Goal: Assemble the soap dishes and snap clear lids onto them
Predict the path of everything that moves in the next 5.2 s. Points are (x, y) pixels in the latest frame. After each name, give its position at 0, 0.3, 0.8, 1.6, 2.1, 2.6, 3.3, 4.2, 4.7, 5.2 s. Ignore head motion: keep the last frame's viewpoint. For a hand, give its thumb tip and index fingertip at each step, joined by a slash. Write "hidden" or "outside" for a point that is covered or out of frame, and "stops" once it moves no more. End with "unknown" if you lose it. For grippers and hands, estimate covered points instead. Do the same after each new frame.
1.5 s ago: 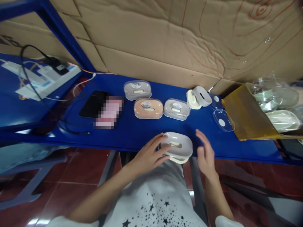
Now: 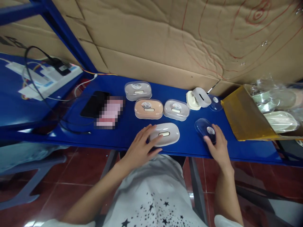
grey slotted soap dish tray: (164, 134) (165, 135) (164, 136) (173, 126) (168, 115) stops
clear lid with sticker: (206, 130) (189, 134) (166, 134) (174, 124) (168, 112) stops
grey slotted soap dish tray: (202, 97) (202, 97) (202, 97) (211, 117) (216, 121) (213, 122) (170, 136) (174, 135) (171, 137) (168, 139)
cream soap dish base: (192, 101) (192, 101) (192, 101) (192, 101) (195, 111) (176, 138) (170, 137) (174, 145) (172, 137) (168, 139)
clear lid with sticker: (215, 103) (215, 103) (215, 103) (215, 103) (215, 103) (215, 103) (215, 103) (215, 103) (215, 100) (196, 130)
left hand: (159, 146)/(163, 136) (156, 146)/(159, 129) (158, 148)/(161, 131) (168, 134)/(168, 123) (166, 137)/(170, 126) (168, 149)/(171, 143) (161, 147)/(165, 134) (167, 145)/(168, 137) (164, 149)/(166, 142) (158, 149)/(161, 136)
right hand: (206, 135)/(212, 125) (188, 144)/(189, 131) (169, 150)/(164, 135) (207, 124)/(210, 119) (192, 120)/(192, 119) (208, 132)/(209, 123) (181, 151)/(173, 145) (184, 149)/(180, 141) (209, 116)/(210, 106) (201, 141)/(200, 129)

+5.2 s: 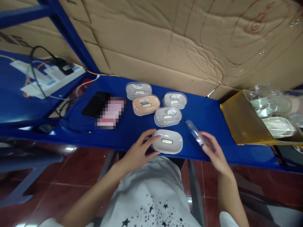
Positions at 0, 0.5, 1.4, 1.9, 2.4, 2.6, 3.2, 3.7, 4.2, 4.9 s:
grey slotted soap dish tray: (168, 117) (168, 117) (165, 118) (186, 128) (186, 126) (186, 125) (181, 117) stops
clear lid with sticker: (169, 115) (169, 115) (165, 115) (191, 124) (210, 127) stops
grey slotted soap dish tray: (167, 141) (168, 142) (211, 110) (211, 110) (211, 110) (211, 110) (210, 108) (206, 113) (208, 112) (209, 104)
cream soap dish base: (167, 141) hidden hidden hidden hidden hidden hidden hidden hidden (207, 108)
clear lid with sticker: (195, 133) (169, 140) (212, 108) (212, 108) (212, 108) (212, 108) (211, 105) (213, 110) hidden hidden
clear lid with sticker: (175, 98) (175, 98) (175, 98) (175, 98) (175, 98) (175, 98) (176, 95) (170, 93) (167, 91) (167, 91)
peach slotted soap dish tray: (146, 105) (146, 105) (149, 104) (155, 121) (157, 120) (159, 119) (159, 116) (158, 114) stops
clear lid with sticker: (145, 103) (145, 103) (148, 101) (153, 109) (150, 99) stops
left hand: (157, 151)/(160, 138) (160, 152)/(162, 137) (149, 114)/(152, 102) (153, 112)/(156, 108) (156, 129)/(160, 124) (158, 125)/(162, 121) (170, 107)/(173, 101) (169, 97)/(172, 93) (175, 104)/(179, 104) (169, 95)/(175, 93)
right hand: (200, 144)/(200, 132) (177, 156)/(169, 147) (175, 125)/(170, 112) (190, 126)/(190, 117) (182, 135)/(180, 127) (185, 129)/(180, 122) (205, 107)/(208, 101) (214, 107)/(211, 104) (203, 113)/(201, 110) (237, 104)/(224, 105)

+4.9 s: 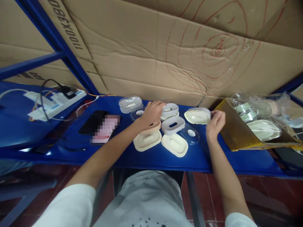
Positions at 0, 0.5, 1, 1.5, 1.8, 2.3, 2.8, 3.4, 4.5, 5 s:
grey slotted soap dish tray: (198, 113) (198, 113) (189, 108) (181, 114) (182, 115) (180, 116) (183, 113) (185, 117) (202, 108) (202, 113)
cream soap dish base: (197, 117) (194, 114) (186, 108) (179, 115) (179, 115) hidden hidden hidden (183, 109) (183, 109)
grey slotted soap dish tray: (170, 110) (162, 114) stops
peach slotted soap dish tray: (152, 129) (152, 129) (152, 129) (152, 129) (152, 129) (152, 129) (152, 129) (152, 129) (144, 138) (167, 121)
grey slotted soap dish tray: (131, 105) (128, 104) (136, 103) (136, 103) (136, 105) (136, 104) (135, 104) (144, 99) (148, 105) (148, 105)
left hand: (160, 108)/(166, 106) (143, 106)/(147, 102) (136, 103)/(135, 97) (135, 105)/(134, 99) (133, 101)/(131, 97) (140, 111)/(142, 107) (139, 109)/(139, 106) (140, 101)/(143, 99) (149, 147)/(151, 135) (165, 127)/(168, 124)
right hand: (221, 111)/(212, 113) (204, 110)/(206, 114) (186, 114)/(193, 108) (180, 125)/(179, 117) (180, 124)/(181, 116) (179, 125)/(181, 117) (184, 120)/(187, 117) (185, 118)/(185, 115) (207, 113)/(205, 109) (174, 136)/(171, 131)

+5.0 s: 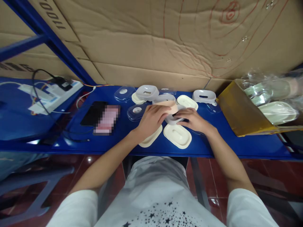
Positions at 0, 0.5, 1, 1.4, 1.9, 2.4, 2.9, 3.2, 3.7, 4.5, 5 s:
grey slotted soap dish tray: (175, 117) (194, 100) (194, 100) (194, 100) (194, 100) (194, 100) (194, 100) (194, 100) (194, 100) (194, 100) (189, 101)
cream soap dish base: (178, 136) (178, 136) (178, 136) (178, 136) (178, 136) (178, 136) (178, 136) (178, 136) (178, 136) (159, 137) (159, 137)
clear lid with sticker: (192, 127) (192, 127) (192, 127) (192, 127) (192, 127) (192, 127) (192, 127) (192, 127) (192, 127) (203, 126) (199, 127)
peach slotted soap dish tray: (168, 108) (180, 105) (181, 113) (151, 127) (150, 131) (151, 136) (151, 135) (148, 134) (144, 133) (134, 120) (134, 120)
cream soap dish base: (151, 137) (154, 128) (146, 132) (129, 138) (141, 134) (143, 138) (142, 137) hidden hidden hidden hidden
clear lid with sticker: (137, 112) (137, 112) (137, 112) (137, 112) (137, 112) (138, 117) (144, 133) (145, 133) (143, 131) (133, 117) (133, 117)
left hand: (167, 114)/(170, 112) (158, 131)/(158, 121) (145, 142)/(148, 134) (143, 141)/(138, 123) (144, 142)/(145, 131) (143, 148)/(144, 138) (145, 147)/(132, 121) (145, 147)/(137, 122) (141, 144)/(140, 126) (155, 147)/(157, 140) (153, 145)/(156, 131)
right hand: (177, 124)/(173, 118) (187, 112)/(181, 109) (179, 122)/(177, 111) (155, 140)/(148, 132) (154, 127)/(143, 122) (145, 125)/(135, 110) (153, 143)/(143, 127) (151, 145)/(141, 131) (150, 145)/(140, 128) (202, 134)/(205, 119) (189, 107)/(186, 104)

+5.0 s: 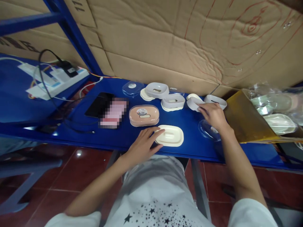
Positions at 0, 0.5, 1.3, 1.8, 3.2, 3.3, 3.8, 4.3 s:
grey slotted soap dish tray: (196, 104) (170, 132) (170, 136) (173, 133) (214, 119) stops
clear lid with sticker: (209, 131) (209, 131) (171, 134) (173, 132) (214, 117) stops
grey slotted soap dish tray: (173, 101) (173, 101) (173, 101) (173, 101) (171, 136) (177, 131) (182, 127) (176, 120)
cream soap dish base: (172, 109) (172, 109) (172, 109) (172, 109) (174, 121) (171, 118) (166, 122) (175, 129)
left hand: (160, 143)/(165, 130) (161, 143)/(166, 128) (163, 147)/(162, 124) (163, 147)/(163, 125) (165, 150)/(167, 140) (171, 146)/(174, 136) (167, 139)/(174, 127) (165, 135)/(167, 120)
right hand: (198, 109)/(195, 107) (167, 145)/(158, 137) (177, 144)/(176, 128) (171, 143)/(168, 127) (188, 134)/(182, 123) (189, 143)/(185, 126) (188, 137)/(186, 129) (182, 130)/(179, 124)

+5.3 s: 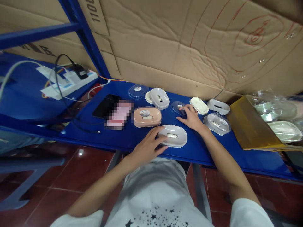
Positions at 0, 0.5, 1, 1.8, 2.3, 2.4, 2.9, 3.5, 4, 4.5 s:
grey slotted soap dish tray: (172, 136) (171, 136) (171, 137) (185, 106) stops
clear lid with sticker: (179, 108) (172, 134) (171, 136) (186, 104) stops
grey slotted soap dish tray: (160, 98) (160, 98) (160, 98) (170, 116) (174, 144) (173, 144) (174, 146) (176, 128) (175, 135) (174, 135)
cream soap dish base: (148, 97) (148, 97) (148, 97) (148, 97) (154, 97) (154, 97) (170, 127) (176, 128) (175, 136) (174, 135)
left hand: (166, 147)/(168, 140) (165, 146)/(165, 124) (166, 146)/(166, 126) (163, 140)/(165, 126) (166, 154)/(167, 145) (165, 155)/(167, 145) (166, 155)/(168, 147) (167, 138)/(170, 128) (166, 144)/(166, 137) (166, 144)/(166, 137)
right hand: (177, 116)/(179, 109) (179, 147)/(172, 134) (178, 147)/(171, 136) (176, 127)/(172, 123) (168, 107)/(159, 101) (162, 105)/(157, 101) (182, 136)/(175, 128) (180, 137)/(174, 132) (204, 108)/(203, 105) (218, 111)/(218, 108)

